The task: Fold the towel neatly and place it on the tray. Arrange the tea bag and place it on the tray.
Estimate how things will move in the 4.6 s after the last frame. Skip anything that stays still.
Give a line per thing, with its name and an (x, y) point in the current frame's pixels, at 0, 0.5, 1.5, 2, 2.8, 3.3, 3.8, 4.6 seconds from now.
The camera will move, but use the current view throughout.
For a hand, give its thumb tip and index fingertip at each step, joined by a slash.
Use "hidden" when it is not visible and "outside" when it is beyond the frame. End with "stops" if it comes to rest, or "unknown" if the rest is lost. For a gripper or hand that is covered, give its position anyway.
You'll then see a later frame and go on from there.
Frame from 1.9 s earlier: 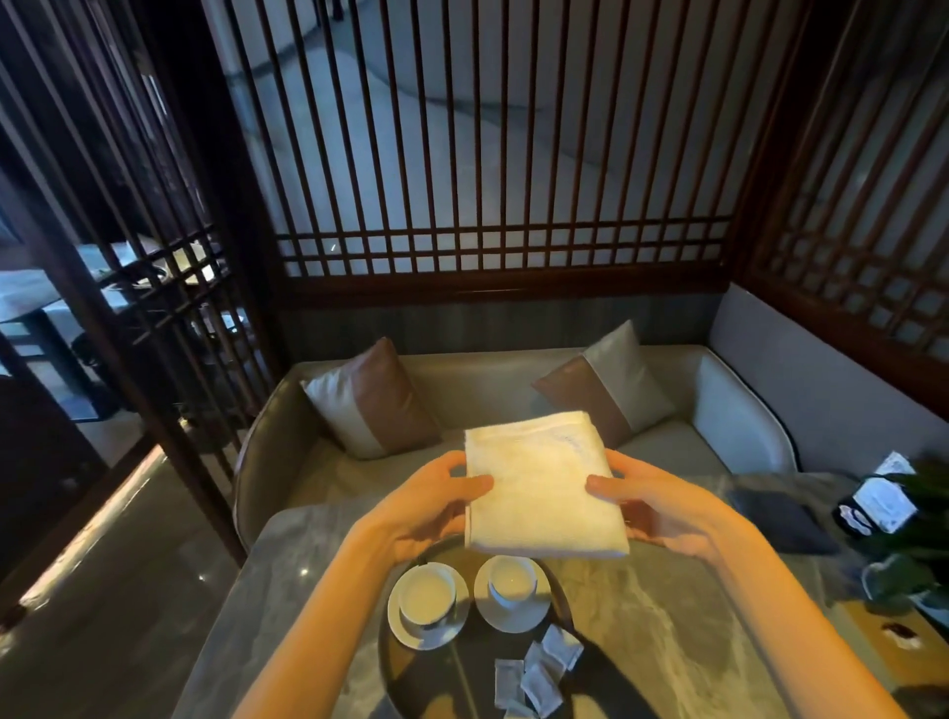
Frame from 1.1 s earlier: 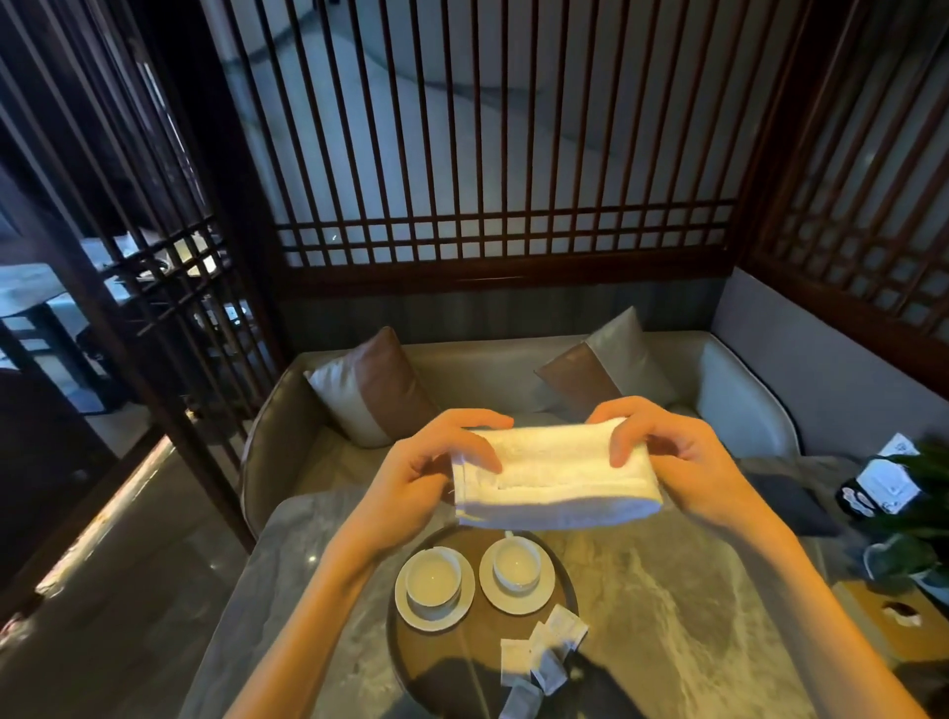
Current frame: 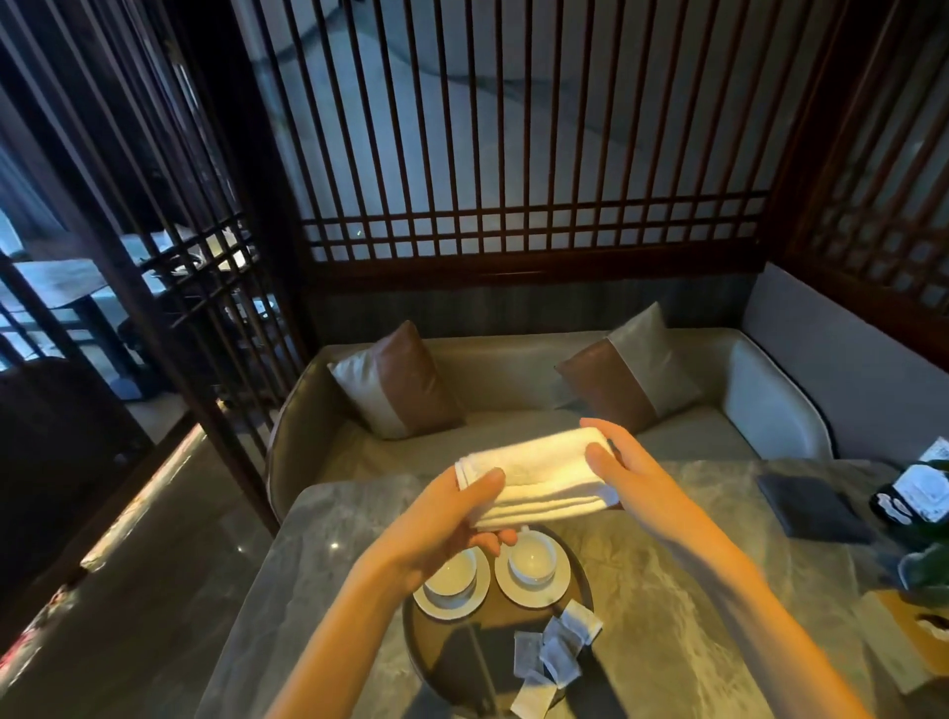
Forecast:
white folded towel: (537, 477) (526, 473) (461, 628) (467, 642) (470, 644) (470, 646) (467, 645) (456, 637)
left hand: (506, 466)/(525, 475) (492, 461)/(485, 475) (433, 641)/(435, 643) (428, 649)/(432, 666) (436, 691)/(444, 654) (453, 706)/(452, 652) (451, 702)/(445, 662) (456, 694)/(451, 636)
right hand: (585, 440)/(577, 417) (589, 446)/(579, 436) (496, 626)/(498, 621) (502, 641)/(506, 635) (486, 671)/(494, 619) (479, 677)/(480, 635) (472, 692)/(476, 634) (481, 675)/(478, 632)

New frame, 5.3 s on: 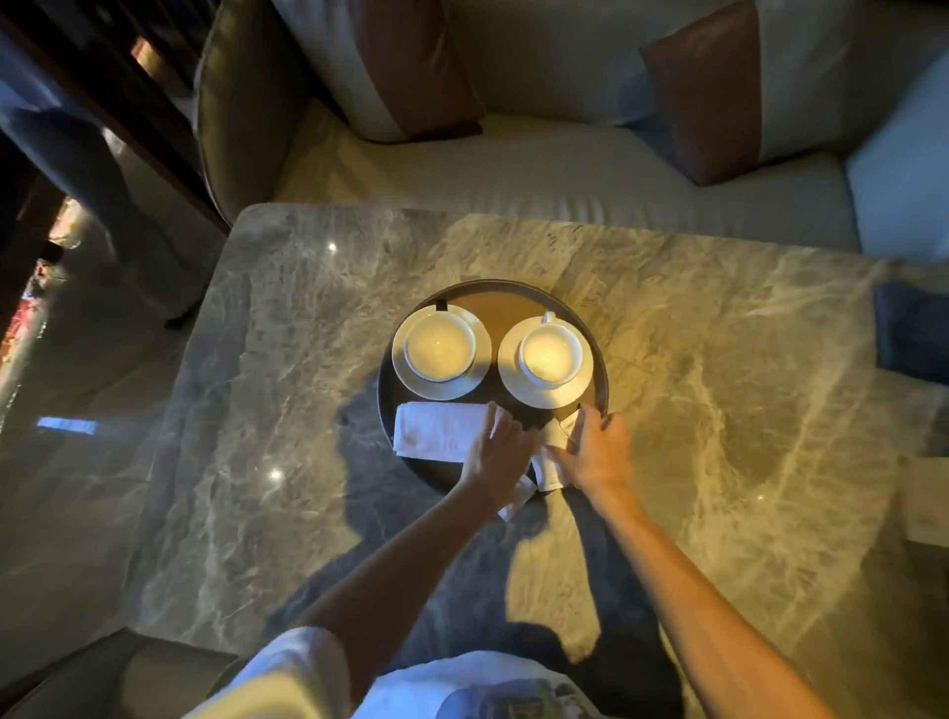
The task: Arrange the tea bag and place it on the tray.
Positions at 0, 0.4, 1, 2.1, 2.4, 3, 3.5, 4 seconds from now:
bunch of tea bag packets: (552, 454) (550, 455) (555, 453) (570, 463) (555, 476) (597, 473) (491, 486) (241, 475)
left hand: (518, 465)/(522, 432) (536, 477)/(521, 451) (549, 477)/(544, 475) (548, 486)/(552, 457) (528, 481)/(544, 460) (577, 476)/(587, 442) (502, 561)/(487, 478) (226, 531)/(210, 481)
right hand: (542, 447)/(578, 413) (550, 457)/(569, 420) (546, 461)/(558, 452) (594, 487)/(588, 448) (569, 503)/(563, 464) (646, 517)/(655, 468) (491, 525)/(496, 453) (259, 499)/(238, 478)

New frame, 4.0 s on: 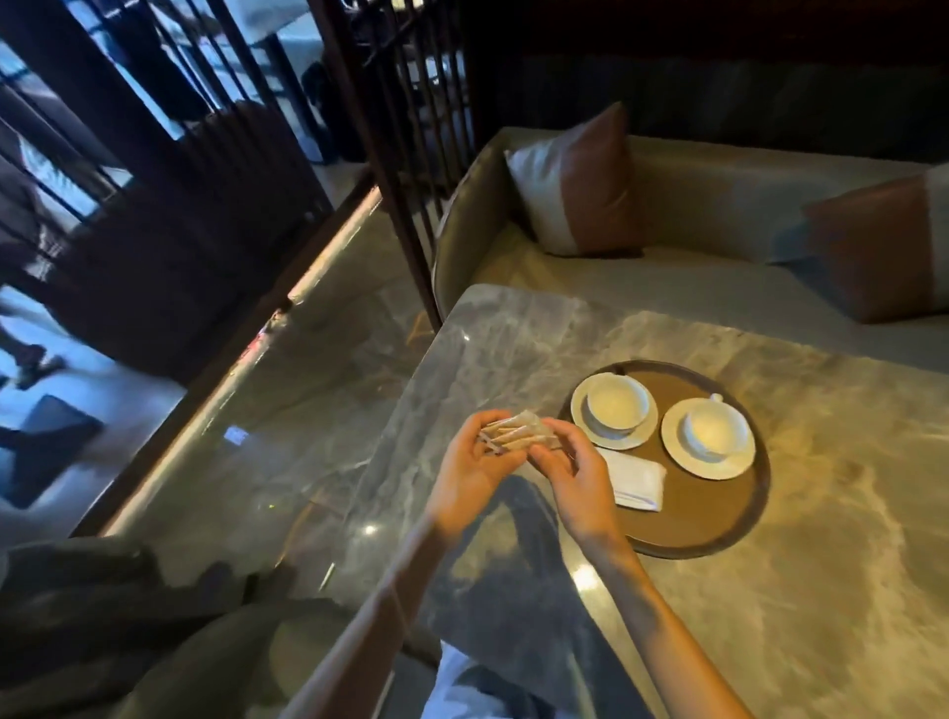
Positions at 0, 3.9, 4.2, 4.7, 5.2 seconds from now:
bunch of tea bag packets: (517, 433) (500, 413) (554, 482) (685, 517) (708, 503)
left hand: (519, 458)/(511, 426) (484, 404)/(491, 398) (531, 470)/(542, 469) (667, 500)/(671, 500) (695, 481)/(691, 484)
right hand: (533, 448)/(533, 426) (515, 414)/(513, 400) (573, 480)/(569, 476) (707, 527)/(710, 518) (729, 506)/(727, 503)

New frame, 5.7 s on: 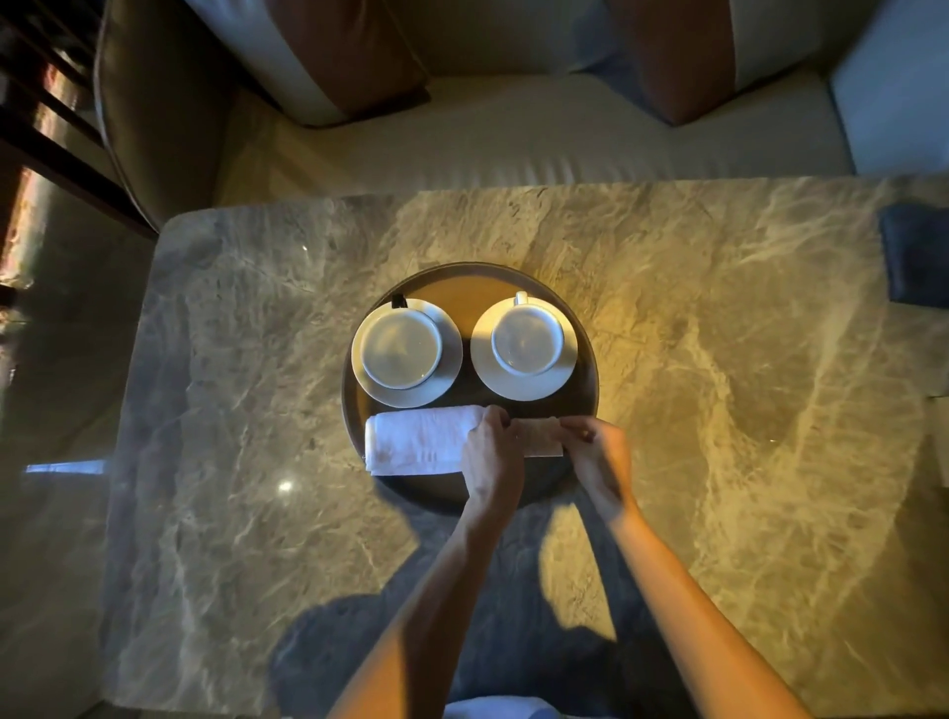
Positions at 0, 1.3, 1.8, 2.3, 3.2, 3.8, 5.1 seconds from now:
left hand: (506, 424)/(509, 422) (372, 446)/(368, 453) (365, 455)/(367, 458) (356, 462)/(364, 460) (355, 458)/(357, 447) (323, 370)/(333, 377) (364, 377)/(369, 366)
right hand: (556, 430)/(556, 426) (475, 454)/(478, 462) (481, 459)/(485, 461) (577, 441)/(578, 446) (578, 448)/(575, 457) (576, 375)/(573, 378) (560, 384)/(564, 381)

